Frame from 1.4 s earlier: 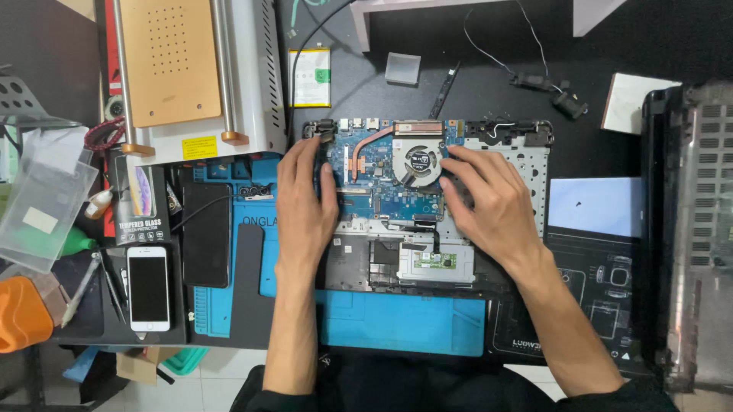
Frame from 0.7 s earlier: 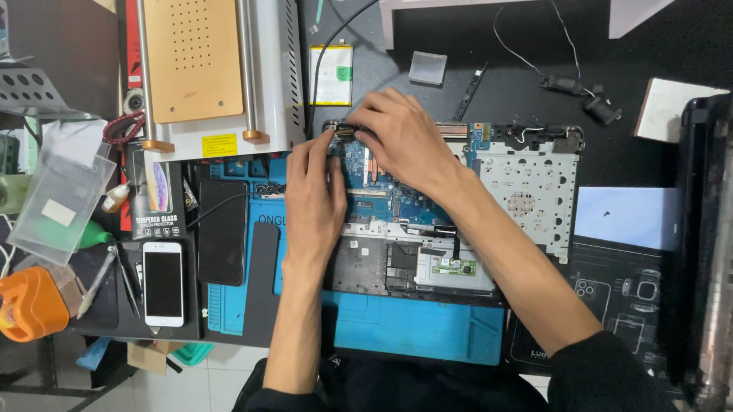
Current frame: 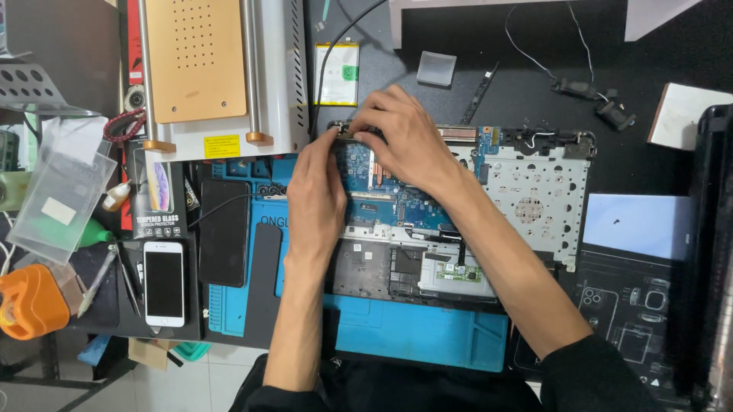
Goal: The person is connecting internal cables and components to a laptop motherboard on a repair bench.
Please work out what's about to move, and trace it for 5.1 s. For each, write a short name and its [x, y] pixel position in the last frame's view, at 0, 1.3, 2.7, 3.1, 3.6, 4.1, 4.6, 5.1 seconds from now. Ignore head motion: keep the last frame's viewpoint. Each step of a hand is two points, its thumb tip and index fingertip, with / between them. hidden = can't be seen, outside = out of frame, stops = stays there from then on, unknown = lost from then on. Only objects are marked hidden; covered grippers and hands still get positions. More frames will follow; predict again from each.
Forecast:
left hand: [330, 158]/[332, 129] [340, 149]/[341, 136] [340, 145]/[339, 139] [338, 170]/[340, 151] [340, 180]/[343, 144] [337, 177]/[341, 140] [328, 171]/[331, 129] [329, 170]/[332, 131]

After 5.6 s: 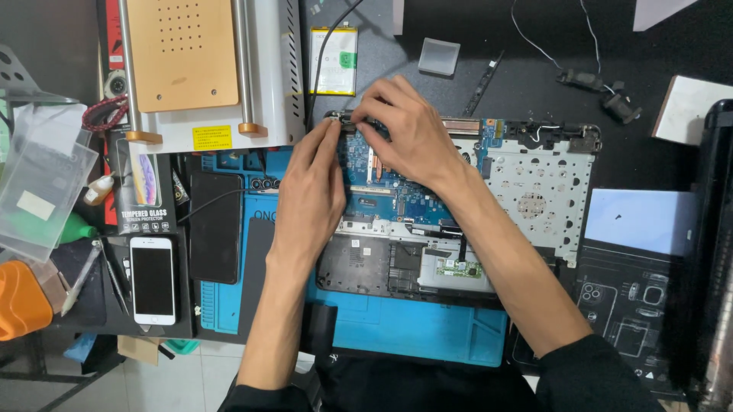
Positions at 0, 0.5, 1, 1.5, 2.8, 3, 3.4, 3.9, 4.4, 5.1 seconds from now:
left hand: [333, 162]/[335, 122] [337, 144]/[345, 123] [327, 148]/[342, 125] [339, 134]/[339, 122] [334, 141]/[337, 121] [326, 154]/[325, 136] [342, 186]/[339, 173] [344, 187]/[340, 174] [345, 171]/[338, 128] [346, 166]/[337, 130]

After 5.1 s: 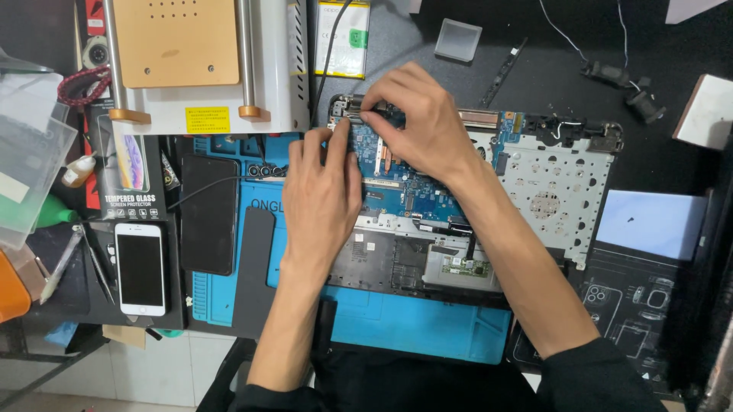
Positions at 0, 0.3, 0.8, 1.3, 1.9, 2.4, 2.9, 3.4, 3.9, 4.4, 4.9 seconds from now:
left hand: [352, 158]/[344, 118] [352, 159]/[345, 119] [350, 161]/[343, 121] [351, 164]/[344, 124] [347, 158]/[341, 122] [349, 154]/[341, 116] [350, 145]/[345, 115] [352, 125]/[351, 120] [350, 118]/[347, 116] stops

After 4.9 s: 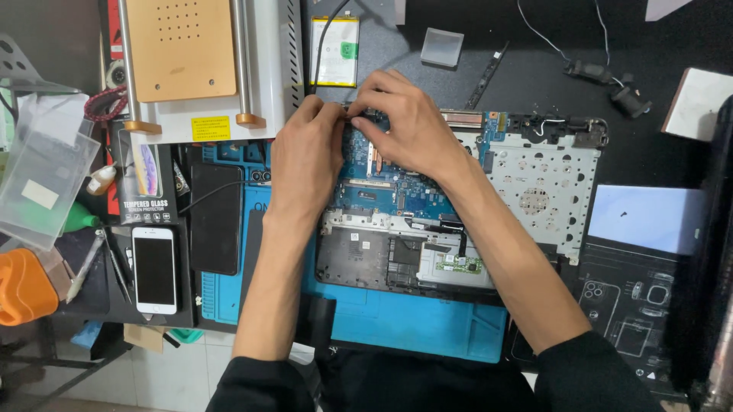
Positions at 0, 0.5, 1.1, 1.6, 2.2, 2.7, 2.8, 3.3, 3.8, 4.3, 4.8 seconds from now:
left hand: [338, 122]/[340, 115] [326, 134]/[338, 117] [326, 133]/[330, 124] [323, 141]/[330, 121] [324, 138]/[333, 121] [325, 135]/[334, 120] [325, 136]/[335, 120] [328, 133]/[337, 121] stops

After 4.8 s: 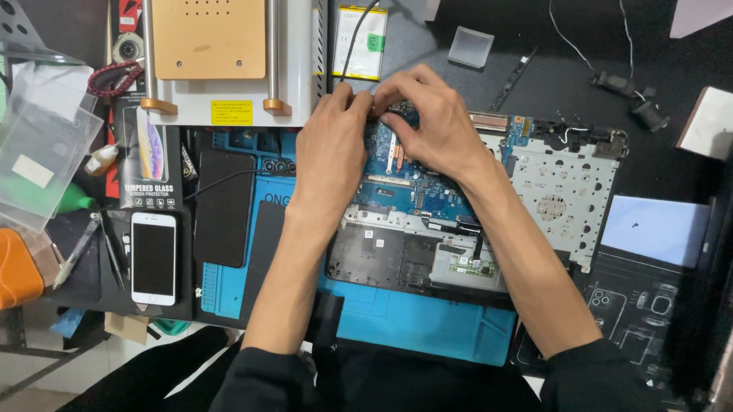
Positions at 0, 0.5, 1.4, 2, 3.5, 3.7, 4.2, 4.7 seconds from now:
left hand: [356, 123]/[365, 107] [352, 125]/[363, 106] [346, 162]/[360, 111] [358, 169]/[359, 123] [364, 172]/[376, 118] [369, 172]/[378, 117] [366, 174]/[382, 122] [381, 181]/[378, 138]
right hand: [385, 120]/[378, 100] [384, 120]/[379, 99] [385, 124]/[379, 99] [380, 122]/[380, 100] [394, 113]/[388, 100] [396, 112]/[390, 96] [452, 111]/[448, 91] [614, 155]/[632, 128]

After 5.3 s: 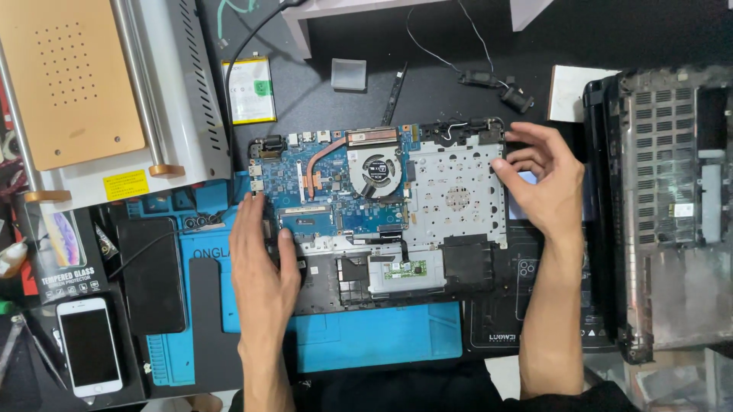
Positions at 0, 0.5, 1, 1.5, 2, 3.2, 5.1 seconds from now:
black laptop speakers with wires: [499, 87] [499, 87] [499, 87] [499, 87] [499, 87] [500, 96] [714, 240]
left hand: [283, 233]/[256, 197] [290, 234]/[262, 200] [292, 235]/[262, 201] [292, 237]/[265, 205] [290, 235]/[266, 206] [291, 238]/[266, 208] [297, 171]/[307, 169]
right hand: [495, 164]/[514, 127] [494, 164]/[515, 128] [499, 156]/[512, 127] [501, 155]/[519, 125] [532, 142]/[534, 118] [517, 127]/[533, 96] [728, 244]/[719, 215]

